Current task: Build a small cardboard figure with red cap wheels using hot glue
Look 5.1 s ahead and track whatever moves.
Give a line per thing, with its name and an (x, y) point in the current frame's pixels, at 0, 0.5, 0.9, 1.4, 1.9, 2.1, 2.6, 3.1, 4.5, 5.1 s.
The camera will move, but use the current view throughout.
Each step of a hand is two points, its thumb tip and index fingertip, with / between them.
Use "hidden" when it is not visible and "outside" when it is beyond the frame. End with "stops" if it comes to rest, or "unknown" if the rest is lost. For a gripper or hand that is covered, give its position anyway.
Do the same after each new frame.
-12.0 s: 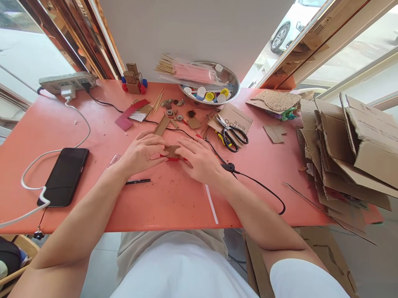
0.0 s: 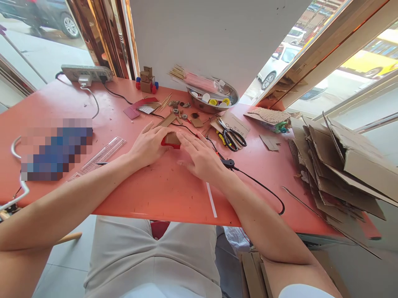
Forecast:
small cardboard box figure with red cap wheels: (172, 140) (181, 143) (179, 141) (177, 138) (177, 140) (177, 140) (177, 136) (177, 137) (172, 142) (173, 143)
left hand: (168, 144)/(176, 133) (176, 142)/(179, 136) (178, 149)/(178, 132) (178, 146)/(174, 132) (179, 146)/(173, 136) (180, 147)/(175, 135) (177, 144)/(173, 130) (177, 145)/(174, 131) (158, 144)/(159, 141) (167, 145)/(171, 136)
right hand: (175, 158)/(170, 135) (176, 147)/(186, 120) (177, 148)/(184, 127) (197, 136)/(188, 140) (188, 140)/(189, 143) (180, 147)/(182, 133) (183, 140)/(189, 137) (187, 141)/(186, 138) (182, 152)/(181, 152) (185, 147)/(182, 147)

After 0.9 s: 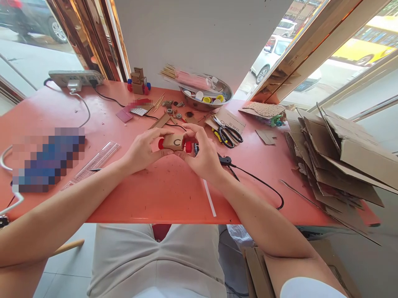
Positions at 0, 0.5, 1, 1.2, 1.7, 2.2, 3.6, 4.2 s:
left hand: (173, 150)/(173, 133) (172, 147)/(168, 133) (173, 148)/(167, 137) (174, 148)/(168, 136) (171, 145)/(166, 131) (171, 146)/(168, 132) (153, 146)/(154, 143) (162, 147)/(165, 137)
right hand: (172, 149)/(177, 127) (190, 136)/(182, 141) (182, 141)/(183, 143) (174, 148)/(176, 134) (177, 141)/(182, 137) (181, 141)/(180, 139) (177, 153)/(177, 153) (180, 147)/(177, 148)

